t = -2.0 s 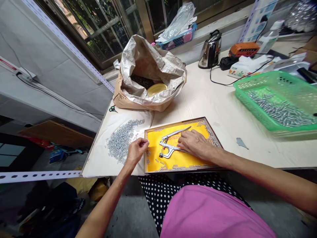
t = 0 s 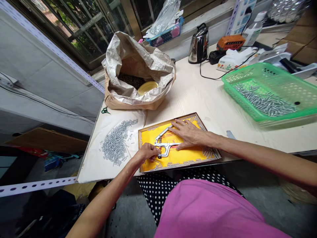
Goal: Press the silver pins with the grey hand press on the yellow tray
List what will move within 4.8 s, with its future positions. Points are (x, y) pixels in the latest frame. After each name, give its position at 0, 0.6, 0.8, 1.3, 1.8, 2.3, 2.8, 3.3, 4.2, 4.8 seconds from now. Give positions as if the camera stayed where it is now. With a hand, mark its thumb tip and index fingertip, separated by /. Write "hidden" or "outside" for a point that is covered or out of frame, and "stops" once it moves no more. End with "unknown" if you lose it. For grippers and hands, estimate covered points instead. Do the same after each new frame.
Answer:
grey metal hand press: (165, 143) (165, 144) (167, 144) (168, 141) (162, 138) (163, 146) (163, 146) (170, 141) (168, 144) (167, 145)
small silver pin: hidden hidden hidden hidden hidden hidden (139, 142) (158, 149) (163, 152) (163, 155)
left hand: (164, 152)/(156, 156) (163, 151)/(156, 158) (169, 150)/(166, 140) (169, 145)/(167, 141) (172, 148)/(172, 149) (131, 138)/(133, 139) (138, 144)/(140, 144) (157, 152)/(159, 152) (163, 151)/(163, 154) (164, 154)/(163, 158)
right hand: (176, 149)/(169, 129) (174, 146)/(170, 132) (173, 148)/(169, 135) (174, 140)/(172, 139) (174, 134)/(175, 132) (177, 129)/(177, 131) (176, 131)/(175, 131) (178, 142)/(180, 145) (179, 145)/(179, 148) (176, 149)/(170, 130)

